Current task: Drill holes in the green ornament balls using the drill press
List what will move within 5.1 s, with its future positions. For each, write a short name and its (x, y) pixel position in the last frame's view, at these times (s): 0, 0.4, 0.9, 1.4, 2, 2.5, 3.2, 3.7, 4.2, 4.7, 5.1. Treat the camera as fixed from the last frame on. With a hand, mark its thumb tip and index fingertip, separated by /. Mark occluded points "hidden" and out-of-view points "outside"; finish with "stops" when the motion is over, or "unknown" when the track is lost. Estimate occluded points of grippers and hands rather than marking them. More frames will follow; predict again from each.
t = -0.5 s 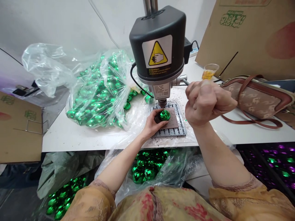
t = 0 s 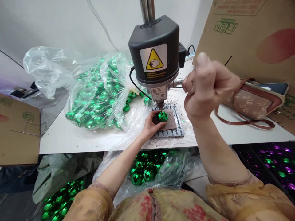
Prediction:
green faceted ornament ball: (162, 117) (158, 155) hidden hidden hidden hidden hidden hidden hidden hidden hidden
green faceted ornament ball: (147, 101) (147, 101) (147, 101) (146, 102) (156, 118) (151, 118) (160, 115) (161, 115) stops
drill press feed lever: (189, 84) (189, 80) (187, 78) (189, 77) (197, 72) (193, 78) (192, 77) (191, 73) (186, 62) (186, 63) (189, 81)
left hand: (167, 121)/(161, 111) (160, 162)/(162, 154) (157, 162)/(162, 160) (147, 106)/(151, 100) (147, 113)/(149, 108) (149, 115)/(149, 111) (164, 119)/(158, 111) (166, 119)/(159, 110) (166, 119)/(161, 109) stops
right hand: (201, 60)/(194, 93) (204, 41)/(197, 72) (204, 40)/(193, 77) (205, 35)/(195, 80) (213, 31)/(196, 80) (207, 32)/(197, 81) (209, 37)/(198, 81) (204, 23)/(196, 72) (193, 4)/(191, 42) (192, 6)/(192, 48) (205, 49)/(198, 87)

